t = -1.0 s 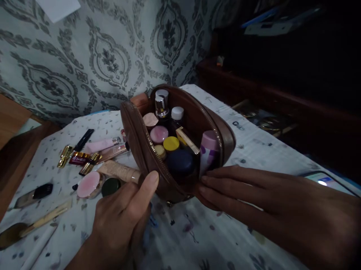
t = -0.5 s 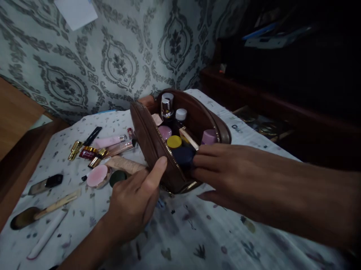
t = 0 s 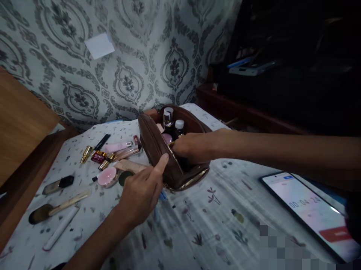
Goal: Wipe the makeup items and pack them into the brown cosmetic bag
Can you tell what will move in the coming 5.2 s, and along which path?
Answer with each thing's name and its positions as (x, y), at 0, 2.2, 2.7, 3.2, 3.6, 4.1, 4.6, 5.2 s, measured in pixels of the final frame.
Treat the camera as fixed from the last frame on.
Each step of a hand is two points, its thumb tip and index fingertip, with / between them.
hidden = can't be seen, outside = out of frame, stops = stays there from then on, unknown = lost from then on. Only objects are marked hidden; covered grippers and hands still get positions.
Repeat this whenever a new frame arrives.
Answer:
beige foundation bottle with black cap: (58, 185) (58, 185) (58, 185) (68, 181) (74, 178) (73, 186) (85, 181) (132, 203)
blue wiping cloth: (160, 202) (121, 225) (73, 211) (65, 208) (62, 210) (56, 216) (55, 219) (126, 212)
left hand: (160, 174)/(167, 155) (119, 201)/(125, 190) (69, 185)/(75, 178) (63, 186)/(71, 179) (76, 179)/(70, 174) (69, 191)/(75, 184) (85, 186)/(84, 182) (139, 214)/(134, 199)

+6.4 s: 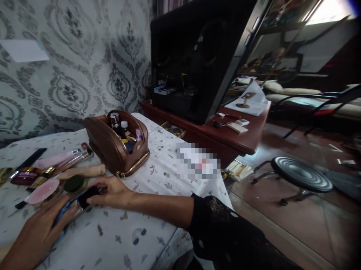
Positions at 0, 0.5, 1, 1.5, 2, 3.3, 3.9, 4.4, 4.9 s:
beige foundation bottle with black cap: (82, 202) (83, 200) (89, 197) (92, 194) (89, 189) (76, 200) (76, 201) (77, 205) (78, 198)
blue wiping cloth: (63, 211) (68, 210) (74, 207) (84, 211) (84, 206) (71, 200) (71, 223) (70, 227) (51, 209)
right hand: (77, 208)/(83, 192) (79, 201)/(84, 191) (81, 192)/(92, 188) (83, 190)/(89, 185) (84, 197)/(91, 188) (81, 188)/(82, 188) (80, 188)/(85, 181) (78, 195)/(81, 189) (87, 183)/(87, 185)

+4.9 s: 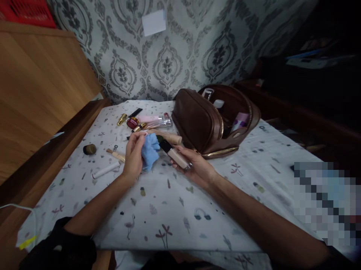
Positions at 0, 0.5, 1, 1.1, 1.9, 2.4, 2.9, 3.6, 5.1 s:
beige foundation bottle with black cap: (174, 154) (172, 150) (179, 156) (179, 155) (179, 150) (176, 166) (175, 157) (319, 85) (239, 129)
blue wiping cloth: (149, 151) (180, 162) (162, 153) (168, 156) (179, 175) (161, 158) (160, 166) hidden (218, 149)
left hand: (146, 136)/(148, 136) (174, 167)/(184, 161) (160, 151)/(164, 145) (166, 156)/(171, 151) (176, 172)/(182, 169) (162, 148)/(166, 147) (161, 147)/(166, 149) (225, 153)/(229, 138) (216, 149)/(228, 142)
right hand: (175, 146)/(172, 147) (179, 142)/(175, 147) (175, 146)/(172, 146) (176, 145)/(173, 146) (179, 142)/(177, 147) (170, 151)/(167, 164) (177, 159)/(170, 153) (312, 77)/(340, 70) (240, 130)/(226, 121)

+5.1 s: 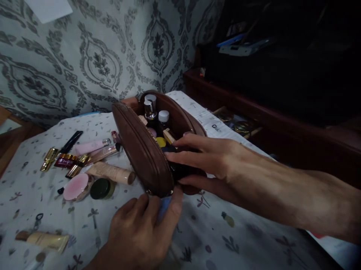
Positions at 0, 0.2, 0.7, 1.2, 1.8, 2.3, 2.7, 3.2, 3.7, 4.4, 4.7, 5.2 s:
beige foundation bottle with black cap: (183, 167) (184, 166) (187, 167) (184, 166) (177, 167) (176, 163) stops
blue wiping cloth: (164, 208) (162, 205) (155, 205) (157, 204) (157, 216) (130, 221) (84, 193) (80, 193) (80, 219) (107, 252) (105, 244) (107, 259)
round pink-lidded jar: (77, 188) (77, 188) (77, 188) (77, 188) (77, 188) (77, 188) hidden hidden hidden (120, 210) (125, 212) (126, 212)
left hand: (162, 208)/(176, 186) (161, 207)/(176, 187) (155, 207)/(171, 184) (155, 207)/(171, 186) (157, 215)/(174, 192) (130, 232)/(134, 223) (79, 192)/(85, 183) (84, 184)/(80, 172) (84, 208)/(83, 201) (106, 219)/(110, 212) (100, 215)/(106, 202) (123, 253)/(120, 204)
right hand: (182, 177)/(163, 162) (177, 173)/(166, 167) (184, 168)/(172, 167) (185, 166)/(176, 166) (184, 165)/(167, 159) (181, 179)/(168, 150) (161, 240)/(143, 234) (111, 234)/(107, 223) (112, 244)/(107, 212) (114, 245)/(104, 216) (108, 266)/(108, 212) (116, 240)/(116, 199)

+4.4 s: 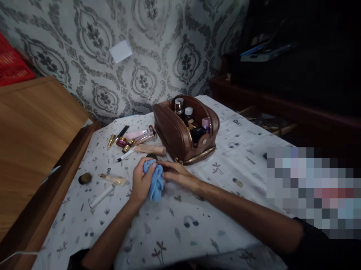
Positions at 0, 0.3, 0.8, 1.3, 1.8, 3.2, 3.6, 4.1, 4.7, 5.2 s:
blue wiping cloth: (155, 180) (152, 181) (154, 185) (163, 196) (160, 195) (162, 186) (160, 189) (157, 193) (156, 194) (155, 190)
round pink-lidded jar: (158, 171) (160, 174) (161, 173) (171, 179) (168, 177) (162, 172) (160, 169) (156, 166) (155, 166) (163, 168)
left hand: (155, 162)/(155, 163) (150, 164)/(152, 159) (163, 182)/(160, 161) (160, 183)/(162, 165) (152, 174)/(158, 166) (166, 178)/(157, 158) (162, 176)/(154, 159) (150, 166)/(157, 162) (148, 165)/(156, 162) (165, 182)/(159, 157)
right hand: (159, 177)/(151, 166) (156, 185)/(152, 166) (160, 173)/(158, 158) (162, 168)/(159, 166) (162, 162)/(157, 161) (162, 157)/(158, 164) (161, 165)/(155, 163) (157, 176)/(154, 155) (156, 179)/(153, 156) (161, 157)/(157, 166)

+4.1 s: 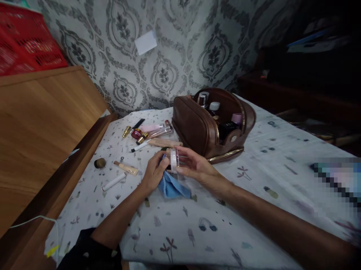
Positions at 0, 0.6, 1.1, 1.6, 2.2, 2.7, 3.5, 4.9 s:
blue wiping cloth: (173, 186) (172, 187) (170, 183) (170, 184) (171, 178) (164, 184) (160, 189) (166, 179)
round pink-lidded jar: (172, 160) (171, 160) (180, 163) (178, 162) (174, 165) (172, 176) (176, 176) (181, 172)
left hand: (168, 156)/(174, 155) (167, 155)/(173, 155) (182, 177)/(178, 150) (183, 177)/(174, 148) (177, 174)/(175, 155) (163, 156)/(174, 154) (159, 156)/(163, 162) (166, 163)/(170, 160)
right hand: (175, 168)/(172, 148) (174, 171)/(171, 148) (181, 150)/(174, 159) (182, 150)/(173, 159) (177, 157)/(172, 156) (177, 168)/(168, 166) (183, 176)/(173, 175) (181, 192)/(168, 159)

